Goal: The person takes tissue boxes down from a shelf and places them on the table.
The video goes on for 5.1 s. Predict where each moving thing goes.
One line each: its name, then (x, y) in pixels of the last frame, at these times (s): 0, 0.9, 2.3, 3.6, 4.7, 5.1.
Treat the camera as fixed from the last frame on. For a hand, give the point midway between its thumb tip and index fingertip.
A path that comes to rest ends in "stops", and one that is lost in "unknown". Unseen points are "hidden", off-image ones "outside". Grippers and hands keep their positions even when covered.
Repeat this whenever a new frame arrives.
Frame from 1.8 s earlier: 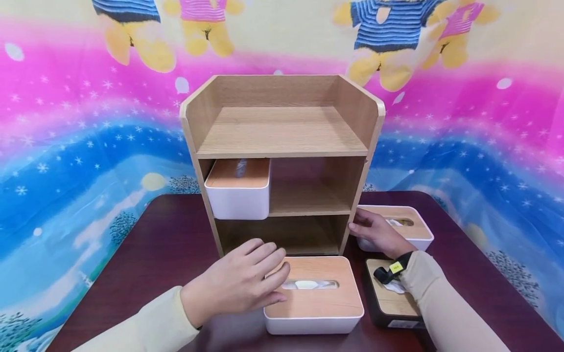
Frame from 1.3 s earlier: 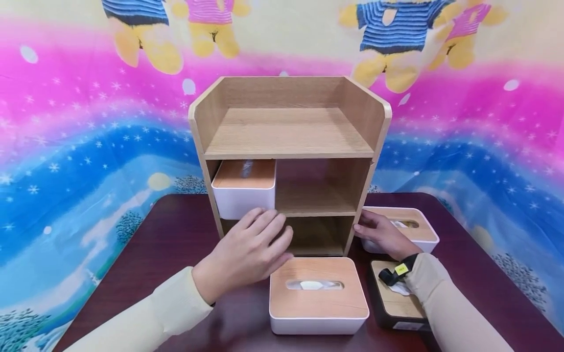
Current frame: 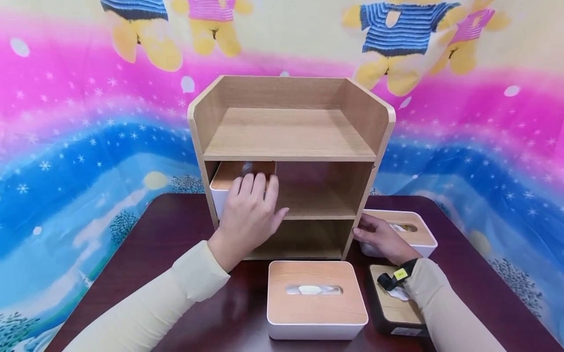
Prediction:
white tissue box with wooden lid: (244, 184) (246, 186) (255, 188) (261, 194) (281, 203) (278, 203)
left hand: (282, 192) (283, 195) (274, 211) (263, 214) (259, 226) (251, 223)

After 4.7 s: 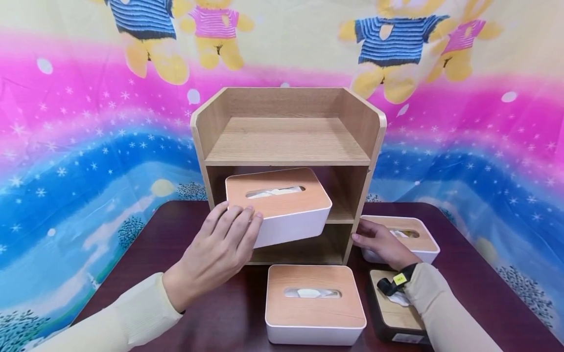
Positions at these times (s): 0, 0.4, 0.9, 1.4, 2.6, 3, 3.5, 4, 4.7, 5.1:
white tissue box with wooden lid: (277, 202) (273, 202) (262, 200) (254, 205) (245, 215) (242, 221) (237, 225) (232, 230) (223, 237) (217, 240)
left hand: (255, 224) (248, 221) (241, 223) (228, 224) (218, 240) (215, 246) (208, 252) (201, 258) (192, 265) (186, 270)

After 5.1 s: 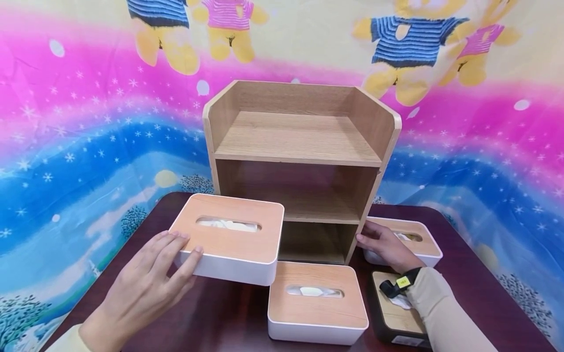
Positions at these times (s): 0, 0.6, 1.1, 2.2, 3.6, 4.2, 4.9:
white tissue box with wooden lid: (227, 236) (222, 239) (217, 243) (206, 253) (199, 272) (199, 277) (199, 284)
left hand: (196, 264) (190, 272) (186, 277) (173, 289) (166, 304) (164, 307) (164, 313)

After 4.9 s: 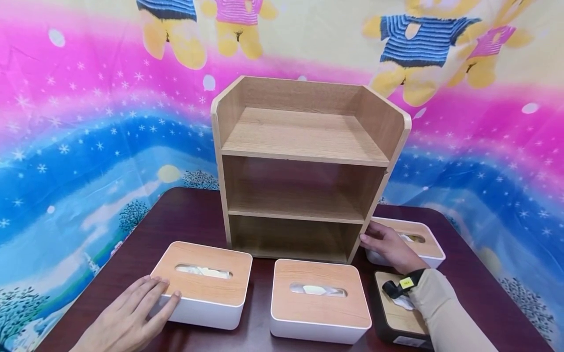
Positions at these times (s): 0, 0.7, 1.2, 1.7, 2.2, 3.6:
white tissue box with wooden lid: (203, 281) (200, 282) (197, 283) (196, 285) (196, 286) (199, 291)
left hand: (169, 309) (165, 312) (165, 313) (164, 316) (164, 319) unknown

